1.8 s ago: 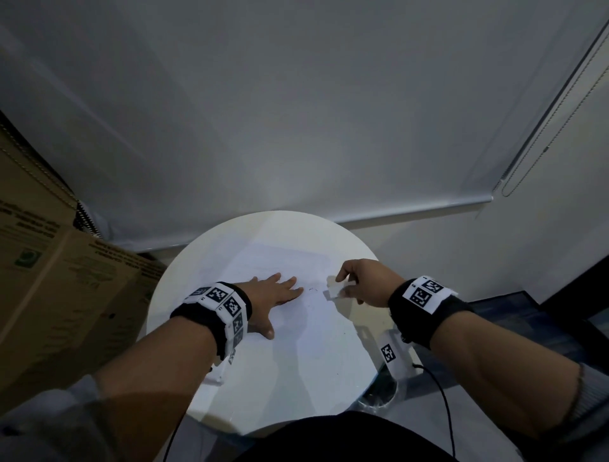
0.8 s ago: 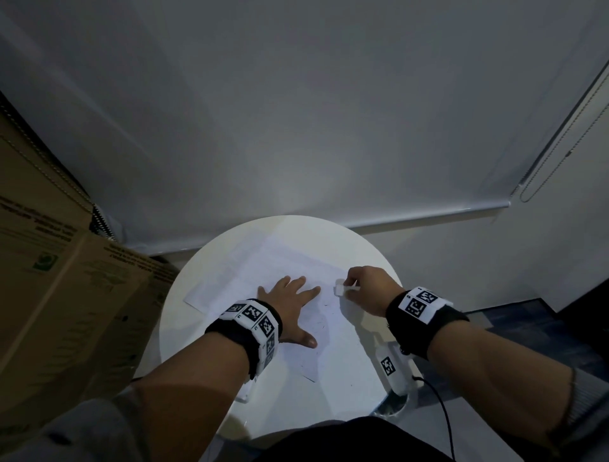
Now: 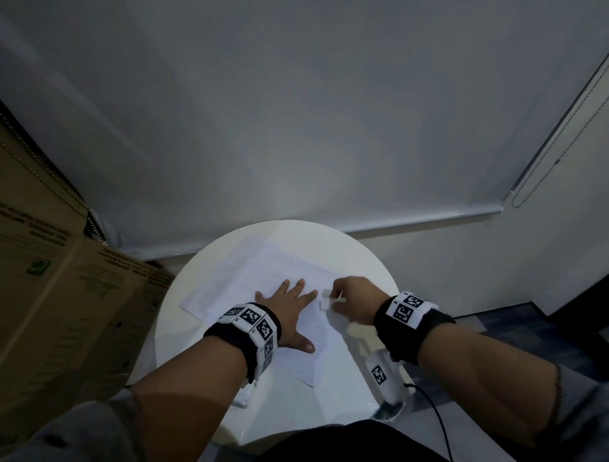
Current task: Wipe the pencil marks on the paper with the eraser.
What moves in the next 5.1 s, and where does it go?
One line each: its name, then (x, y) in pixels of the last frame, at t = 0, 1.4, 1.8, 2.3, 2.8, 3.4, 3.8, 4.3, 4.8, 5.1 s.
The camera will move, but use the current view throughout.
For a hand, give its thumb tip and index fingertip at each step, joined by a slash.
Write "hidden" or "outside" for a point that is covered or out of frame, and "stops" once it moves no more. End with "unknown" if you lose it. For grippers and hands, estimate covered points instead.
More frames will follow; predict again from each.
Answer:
white eraser: (329, 303) (342, 292) (341, 298) (336, 313) (345, 316) (346, 286) (349, 274) (333, 313) (349, 308) (347, 308)
white sheet of paper: (271, 306) (271, 307) (271, 307) (272, 307) (273, 308) (276, 312) (272, 308) (276, 307) (288, 297) (290, 294)
left hand: (311, 348)/(314, 289) (312, 349)/(308, 286) (311, 348)/(307, 285) (311, 348)/(307, 285) (312, 349)/(308, 285) (309, 351)/(317, 291) (308, 353)/(317, 291) (308, 355)/(322, 286) (286, 340)/(307, 283) (285, 333)/(295, 285)
right hand: (337, 302)/(334, 298) (349, 293)/(349, 289) (347, 297)/(345, 292) (344, 311)/(343, 308) (352, 315)/(350, 312) (350, 285)/(347, 278) (353, 273)/(352, 270) (342, 310)/(339, 306) (357, 307)/(353, 302) (355, 305)/(351, 302)

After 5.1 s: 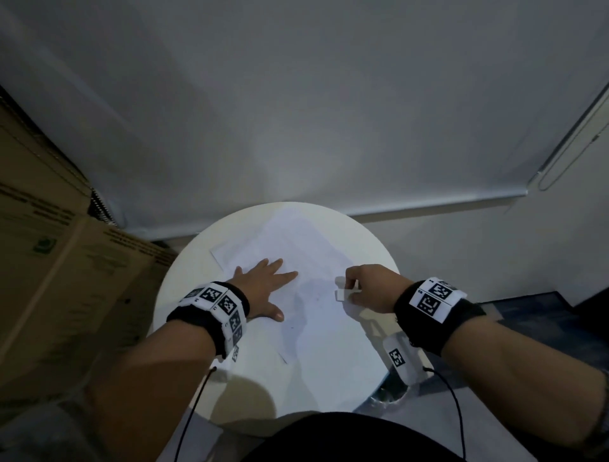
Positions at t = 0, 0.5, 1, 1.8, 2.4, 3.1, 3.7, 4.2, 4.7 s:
white eraser: (344, 294) (338, 301) (324, 303) (311, 321) (305, 334) (299, 327) (303, 320) (311, 332) (329, 299)
left hand: (281, 317)/(294, 269) (288, 318)/(300, 274) (281, 333)/(302, 276) (286, 313)/(314, 279) (286, 314)/(314, 281) (289, 299)/(316, 282) stops
right hand: (353, 291)/(349, 288) (340, 301)/(340, 295) (327, 307)/(329, 301) (320, 320)/(318, 315) (313, 332)/(310, 329) (307, 325)/(305, 320) (313, 320)/(312, 314) (323, 331)/(321, 327) (335, 299)/(338, 293)

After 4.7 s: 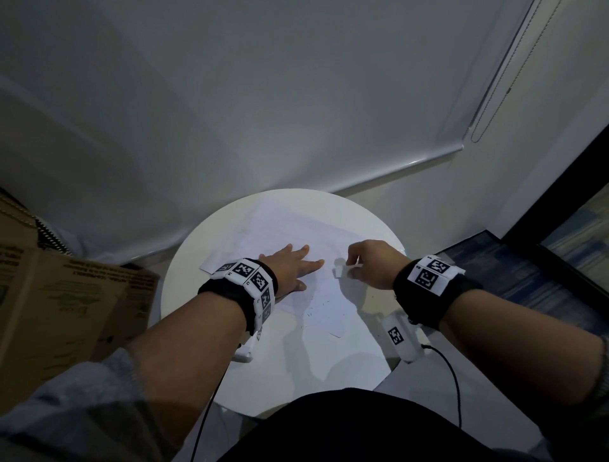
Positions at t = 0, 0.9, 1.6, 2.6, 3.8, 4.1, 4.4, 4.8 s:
white eraser: (343, 271) (328, 283) (318, 315) (356, 281) (352, 267) (352, 267) (359, 263) (356, 290)
white sheet of paper: (290, 262) (290, 263) (290, 263) (288, 270) (284, 277) stops
left hand: (300, 284)/(320, 259) (301, 285)/(320, 259) (300, 284)/(319, 259) (305, 296)/(313, 269) (326, 304)/(337, 255) stops
right hand: (349, 269)/(349, 264) (334, 282)/(333, 277) (327, 309)/(323, 305) (365, 280)/(362, 276) (357, 268)/(356, 266) (358, 267)/(357, 264) (367, 263)/(365, 261) (364, 286)/(364, 281)

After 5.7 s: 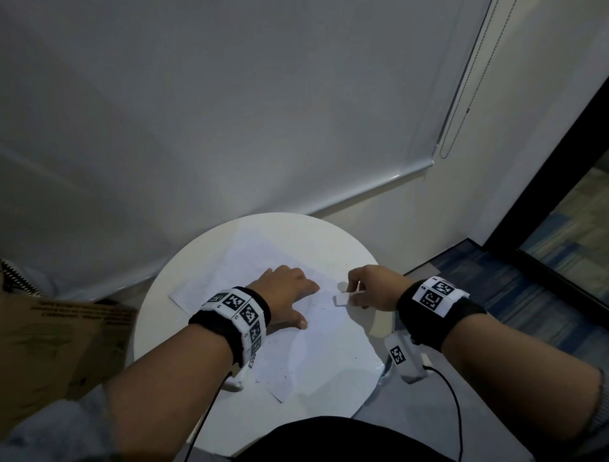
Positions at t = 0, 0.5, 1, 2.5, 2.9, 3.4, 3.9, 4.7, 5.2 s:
white eraser: (344, 298) (337, 285) (338, 290) (332, 301) (340, 286) (342, 285) (347, 285) (334, 286) (329, 284)
right hand: (350, 298)/(352, 296) (343, 284)/(344, 281) (345, 291)/(347, 288) (337, 318)/(330, 291) (342, 280)/(342, 288) (347, 287)/(346, 279) (350, 292)/(339, 278) (343, 283)/(344, 283) (336, 285)/(339, 283)

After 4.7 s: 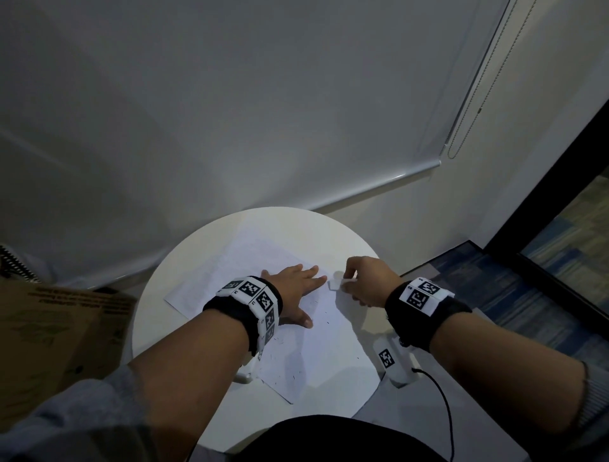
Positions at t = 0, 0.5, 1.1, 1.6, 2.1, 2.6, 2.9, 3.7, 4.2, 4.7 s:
white eraser: (338, 284) (333, 282) (349, 283) (347, 303) (351, 298) (338, 314) (334, 315) (332, 303) (325, 310) (319, 315)
white sheet of paper: (259, 306) (258, 307) (260, 308) (256, 305) (263, 303) (263, 303) (262, 303) (272, 298) (287, 279) (286, 280)
left hand: (309, 325)/(322, 275) (310, 324)/(321, 272) (320, 327)/(328, 277) (308, 327)/(325, 279) (313, 311)/(316, 270) (312, 331)/(313, 274) (313, 331)/(314, 275) (314, 333)/(324, 279) (311, 336)/(315, 284) (309, 343)/(317, 284)
right hand: (346, 281)/(347, 281) (340, 283)/(342, 281) (356, 283)/(359, 281) (353, 301)/(357, 297) (358, 295)/(360, 290) (341, 307)/(338, 304) (339, 310)/(336, 307) (338, 302)/(337, 297) (334, 305)/(331, 300) (327, 313)/(325, 309)

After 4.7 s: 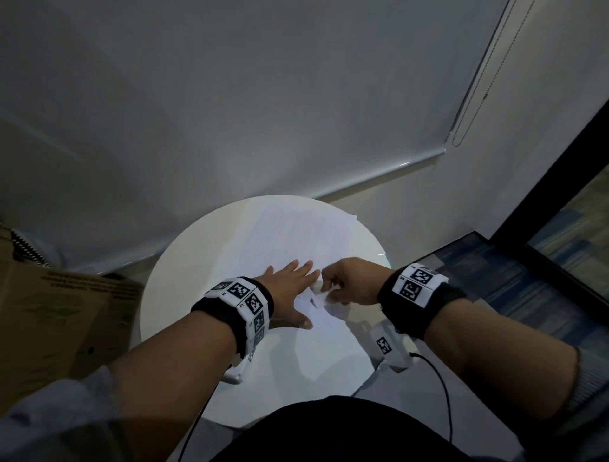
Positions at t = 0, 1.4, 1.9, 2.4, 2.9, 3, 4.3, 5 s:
white eraser: (321, 298) (317, 306) (320, 317) (317, 306) (325, 296) (325, 301) (336, 308) (337, 308)
right hand: (328, 297)/(327, 293) (322, 302)/(322, 298) (325, 310)/(324, 307) (322, 304)/(321, 301) (332, 296)/(332, 292) (332, 299)/(333, 296) (341, 304)/(342, 300) (341, 301)/(343, 300)

